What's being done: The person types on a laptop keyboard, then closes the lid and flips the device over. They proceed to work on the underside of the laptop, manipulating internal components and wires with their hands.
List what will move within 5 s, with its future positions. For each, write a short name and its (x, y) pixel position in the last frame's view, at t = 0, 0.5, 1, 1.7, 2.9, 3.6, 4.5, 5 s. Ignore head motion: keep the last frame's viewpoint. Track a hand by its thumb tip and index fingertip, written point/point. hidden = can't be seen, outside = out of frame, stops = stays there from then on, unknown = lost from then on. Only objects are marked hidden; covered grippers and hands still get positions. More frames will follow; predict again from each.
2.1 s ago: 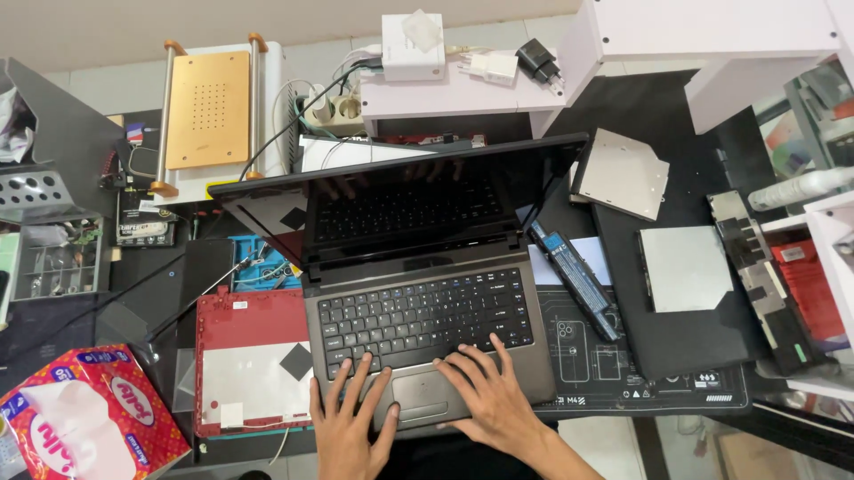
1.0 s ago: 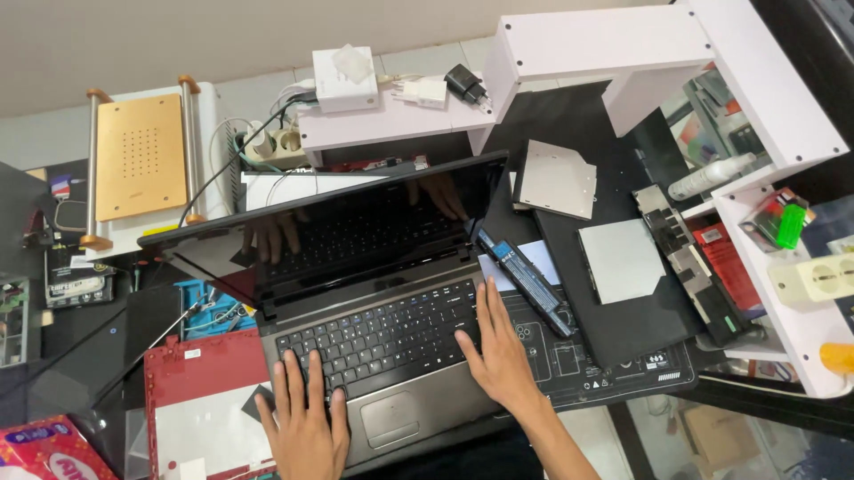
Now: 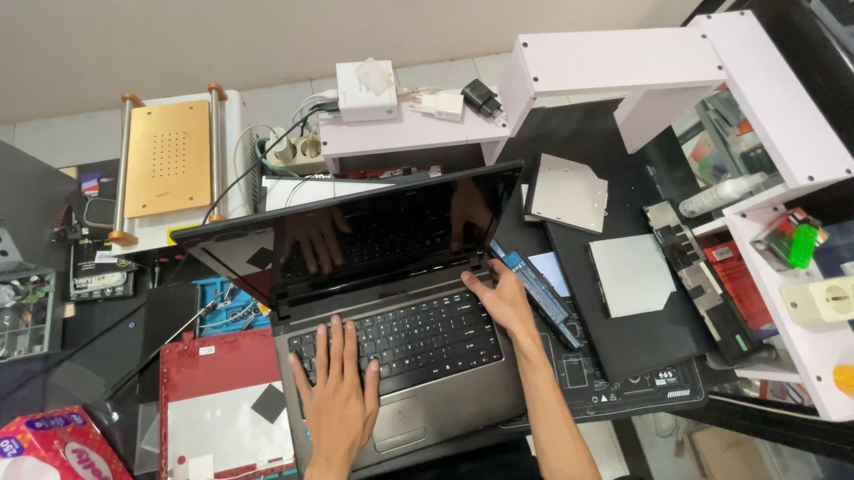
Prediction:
left hand: (372, 364)/(347, 324) (383, 339)/(363, 303) (302, 311)/(273, 314) (310, 306)/(274, 306) (280, 301)/(286, 302) (273, 301)/(293, 312) (293, 301)/(300, 301) (294, 302)/(297, 309)
right hand: (466, 273)/(486, 263) (468, 266)/(480, 265) (449, 272)/(465, 253) (461, 272)/(480, 258) (484, 266)/(486, 264) (494, 269)/(495, 266) (477, 268)/(477, 262) (474, 270)/(474, 271)

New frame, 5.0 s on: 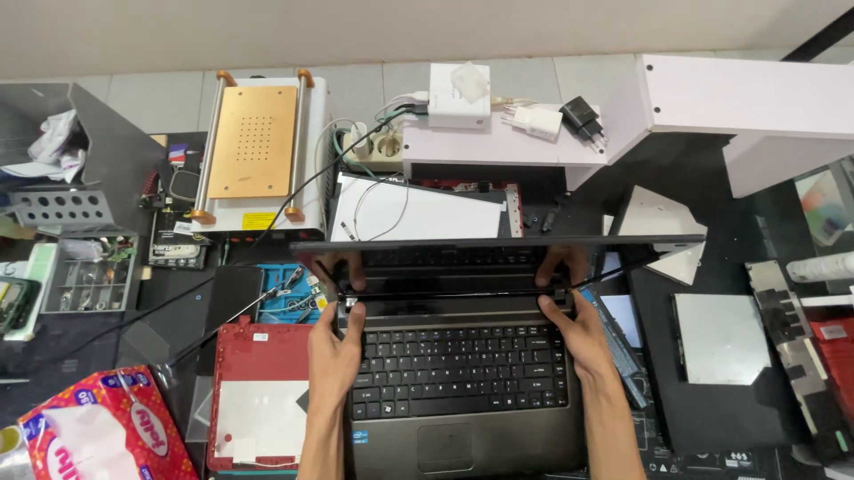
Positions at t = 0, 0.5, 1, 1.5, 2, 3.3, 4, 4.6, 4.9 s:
black Acer laptop: (456, 331) (455, 331) (456, 327) (459, 322) (462, 324) (472, 321) stops
black laptop battery with blue label: (619, 351) (619, 351) (619, 351) (619, 351) (619, 351) (621, 336) (615, 315) (606, 311) (603, 304)
left hand: (359, 306)/(357, 310) (341, 308)/(356, 313) (342, 306)/(354, 308) (373, 309)/(360, 308) stops
right hand: (542, 299)/(540, 299) (539, 299)/(540, 292) (562, 296)/(550, 296) (559, 294)/(550, 290) (541, 309)/(547, 298) (608, 349)/(630, 321) (622, 328)/(639, 308) (606, 326)/(622, 303) (684, 262)/(690, 222)

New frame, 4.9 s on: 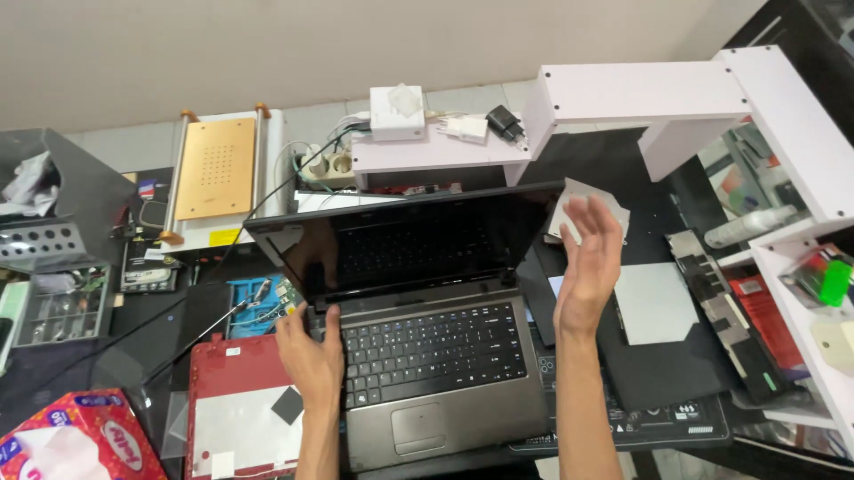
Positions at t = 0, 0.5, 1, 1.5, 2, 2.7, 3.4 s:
black Acer laptop: (424, 320) (420, 325) (416, 339) (424, 355) (431, 374) (428, 373) (424, 366)
left hand: (333, 308)/(305, 304) (330, 305)/(301, 303) (315, 324)/(307, 306) (314, 329)/(304, 296) (304, 325)/(307, 306) (313, 320)/(305, 300) (356, 370)/(333, 337)
right hand: (580, 231)/(586, 199) (559, 230)/(574, 226) (570, 290)/(587, 284) (583, 365)/(577, 351) (561, 394)/(564, 357) (533, 406)/(548, 379) (518, 395)/(542, 389)

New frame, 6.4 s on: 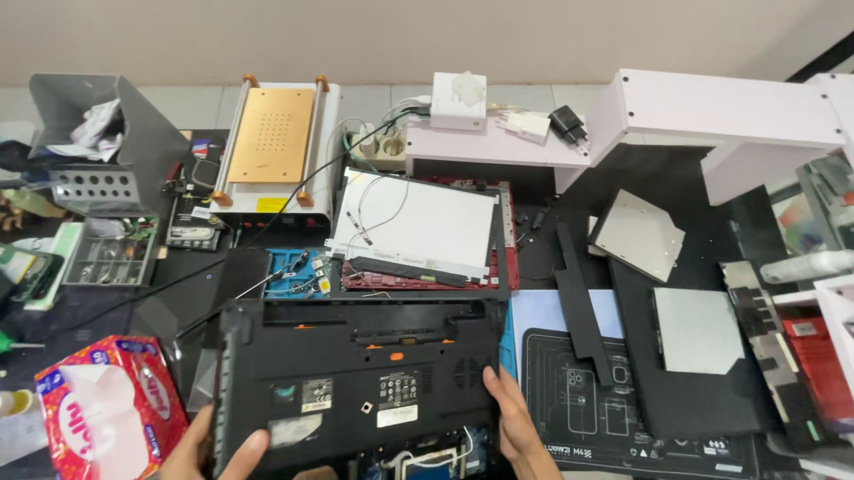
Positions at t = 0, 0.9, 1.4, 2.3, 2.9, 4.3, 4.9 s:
black Acer laptop: (363, 397) (445, 372) (445, 364) (443, 364) (451, 361) stops
thin white antenna wire: (447, 453) (447, 453) (447, 453) (478, 402) (488, 402) (516, 412) (518, 412)
right hand: (488, 370)/(472, 355) (543, 346)/(547, 359) (531, 349)/(553, 356) (526, 409)/(524, 392) (531, 408)/(532, 394) (540, 418)/(527, 402) (536, 414)/(528, 402)

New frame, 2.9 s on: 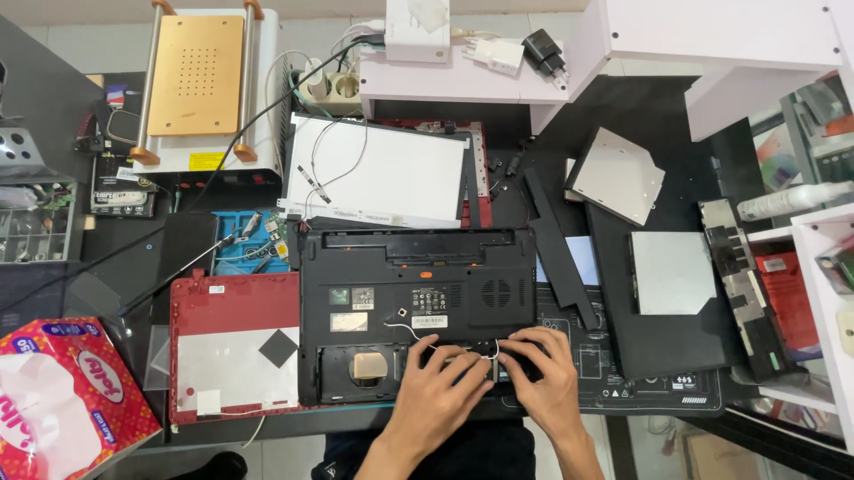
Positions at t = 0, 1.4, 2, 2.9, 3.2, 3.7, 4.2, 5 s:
thin white antenna wire: (460, 352) (490, 359) stops
left hand: (485, 385)/(485, 363) (475, 383)/(483, 361) (477, 375)/(483, 357) (482, 371)/(487, 354) (480, 372)/(485, 355) (484, 371)/(492, 354) (485, 366)/(490, 351) (480, 369)/(494, 347)

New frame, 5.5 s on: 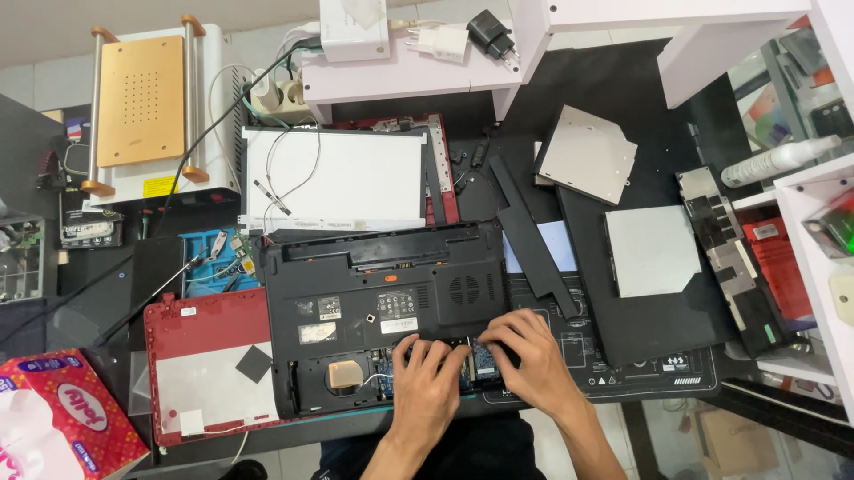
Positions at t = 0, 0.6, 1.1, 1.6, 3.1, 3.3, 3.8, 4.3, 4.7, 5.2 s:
left hand: (453, 368)/(465, 345) (459, 361)/(464, 344) (456, 368)/(466, 349) (456, 369)/(465, 350) (456, 363)/(462, 344) (457, 366)/(463, 345) (459, 366)/(461, 352) (460, 363)/(464, 347) (459, 363)/(461, 348) (438, 365)/(435, 351)
right hand: (492, 346)/(484, 337) (497, 363)/(478, 345) (499, 364)/(479, 344) (496, 359)/(475, 340) (490, 367)/(478, 343) (495, 366)/(480, 344) (498, 375)/(477, 350) (494, 378)/(475, 349) (494, 382)/(473, 349) (492, 385)/(466, 347)

